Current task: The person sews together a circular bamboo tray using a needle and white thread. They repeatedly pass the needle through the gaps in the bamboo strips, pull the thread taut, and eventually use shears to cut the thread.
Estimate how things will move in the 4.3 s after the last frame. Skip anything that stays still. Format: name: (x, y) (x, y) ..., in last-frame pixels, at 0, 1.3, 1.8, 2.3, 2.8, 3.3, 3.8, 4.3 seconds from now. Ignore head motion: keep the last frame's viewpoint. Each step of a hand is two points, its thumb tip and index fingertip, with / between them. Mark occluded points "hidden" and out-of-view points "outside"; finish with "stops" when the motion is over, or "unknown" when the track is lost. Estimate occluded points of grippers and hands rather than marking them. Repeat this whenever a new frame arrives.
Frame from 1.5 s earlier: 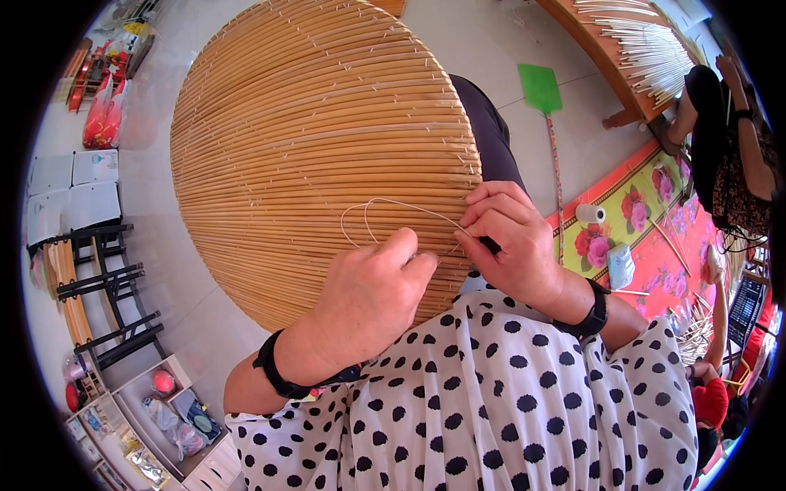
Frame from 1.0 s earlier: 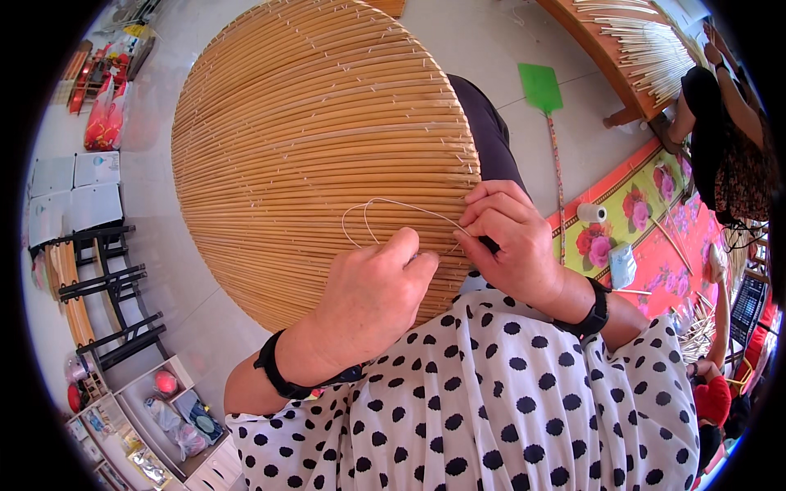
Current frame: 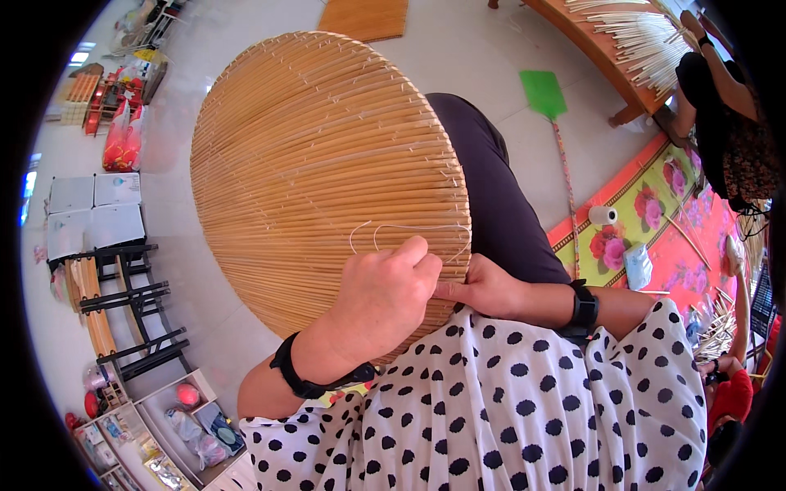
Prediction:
round bamboo tray: (329, 190) (222, 133) (312, 182) (293, 189) stops
needle with white thread: (436, 255) (313, 215) (324, 245) (312, 265) (300, 285) (290, 304) hidden hidden
left hand: (422, 279)/(421, 276) (329, 240)/(331, 219) (328, 248)/(325, 239) (313, 283)/(311, 278) (305, 292)/(302, 285) (301, 293)/(300, 288) (299, 285)/(297, 280) (301, 281)/(299, 283)
right hand: (430, 289)/(425, 287) (382, 228)/(372, 175) (359, 243)/(351, 209) (351, 282)/(326, 226) (355, 280)/(322, 243) (355, 285)/(330, 256) (351, 284)/(322, 245) (352, 290)/(316, 250)

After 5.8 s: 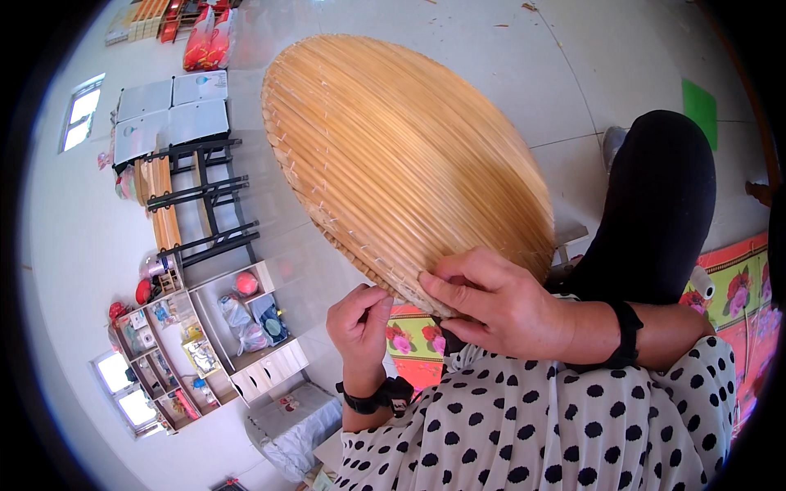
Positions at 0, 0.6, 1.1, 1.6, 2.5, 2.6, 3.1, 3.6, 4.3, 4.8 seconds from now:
round bamboo tray: (409, 172) (411, 165) (409, 165) (409, 166) (396, 172) (398, 170) (345, 201) (441, 182) (470, 178) (492, 165)
needle with white thread: (381, 298) (385, 290) (384, 286) (405, 290) (422, 237) (422, 237) (480, 278) (534, 317) (591, 258) (577, 300)
left hand: (388, 296)/(385, 292) (391, 285)/(391, 285) (394, 279)/(391, 267) (390, 282)/(391, 285) (314, 148)/(316, 131) (334, 150)/(333, 125) (305, 263)/(298, 229) (392, 288)/(386, 250) (484, 357)/(508, 349) (547, 343)/(567, 334)
right hand: (454, 324)/(428, 281) (453, 318)/(430, 277) (453, 320)/(429, 275) (455, 318)/(424, 270) (452, 306)/(422, 262) (452, 301)/(421, 259) (459, 328)/(405, 335) (549, 339)/(548, 330) (580, 278)/(569, 280) (596, 299)/(582, 306)

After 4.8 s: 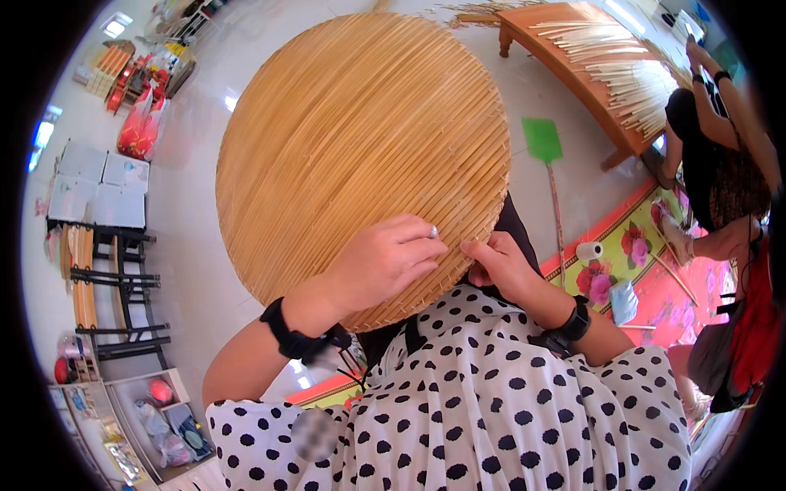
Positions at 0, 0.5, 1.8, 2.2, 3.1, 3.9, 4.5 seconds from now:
round bamboo tray: (362, 167) (369, 165) (352, 182) (358, 188) (371, 78) (363, 161) (355, 154)
needle with white thread: (447, 243) (473, 245) (245, 305) (339, 277) (369, 229) (440, 190) (417, 188)
left hand: (431, 265)/(441, 246) (452, 258)/(469, 249) (218, 295)/(199, 315) (291, 255)/(298, 253) (337, 229)/(349, 223) (428, 196)/(428, 200) (379, 189)/(390, 192)
right hand: (464, 242)/(459, 259) (476, 241)/(464, 264) (467, 234)/(450, 239) (479, 227)/(458, 212) (467, 135)/(471, 123) (426, 163)/(435, 162) (429, 182)/(433, 172)

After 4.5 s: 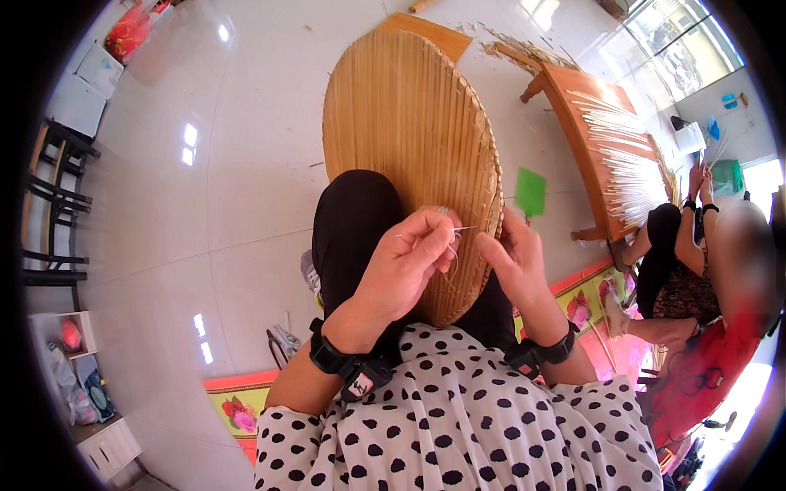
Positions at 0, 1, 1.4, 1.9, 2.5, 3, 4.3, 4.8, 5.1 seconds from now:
needle with white thread: (459, 230) (365, 235) (345, 244) (317, 256) (412, 266) (321, 318) (461, 245) stops
left hand: (442, 226)/(450, 233) (398, 225)/(420, 215) (399, 267)/(417, 239) (368, 294)/(408, 220) (439, 289)/(464, 255) (369, 352)/(385, 339) (424, 260)/(436, 244) stops
right hand: (479, 231)/(479, 218) (478, 244)/(496, 210) (458, 271)/(446, 245) (442, 302)/(427, 263) (436, 296)/(441, 288) (422, 309)/(418, 270) (458, 338)/(448, 325) stops

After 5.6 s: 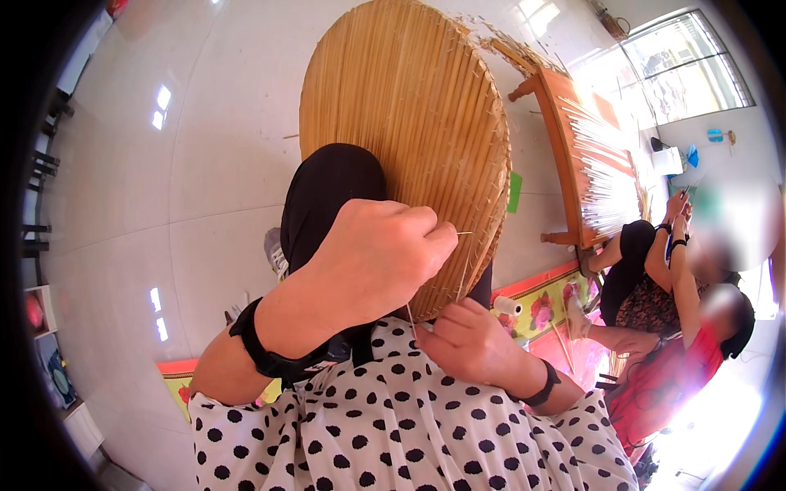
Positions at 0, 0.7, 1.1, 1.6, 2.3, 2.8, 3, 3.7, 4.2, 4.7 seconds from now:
round bamboo tray: (409, 152) (412, 152) (308, 183) (273, 215) (276, 207) (270, 209) stops
needle with white thread: (462, 233) (445, 225) (294, 280) (238, 347) (239, 357) hidden hidden hidden (244, 354) (243, 354)
left hand: (423, 248)/(440, 231) (414, 230)/(428, 224) (277, 289)/(290, 275) (238, 349)/(235, 342) (237, 356)/(234, 355) (241, 358)/(235, 354) (240, 357)/(236, 354) (245, 353)/(241, 352) stops
right hand: (434, 342)/(423, 331) (433, 265)/(450, 236) (355, 311)/(359, 258) (324, 350)/(294, 283) (328, 354)/(287, 287) stops

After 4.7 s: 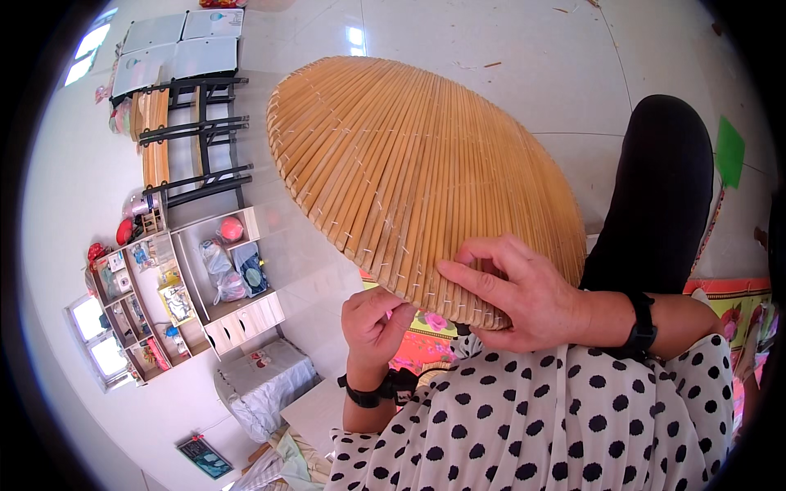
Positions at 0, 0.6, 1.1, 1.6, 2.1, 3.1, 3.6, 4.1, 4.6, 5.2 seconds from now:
needle with white thread: (407, 303) (405, 302) (405, 301) (405, 300) (407, 300) (416, 298) stops
left hand: (413, 302)/(405, 303) (415, 300)/(403, 301) (414, 300)/(404, 301) (413, 300)/(404, 302) (411, 298)/(406, 295) (415, 302)/(419, 292) (413, 305)/(420, 293) (410, 310)/(414, 296) (421, 296)/(418, 293) (422, 296)/(421, 289)

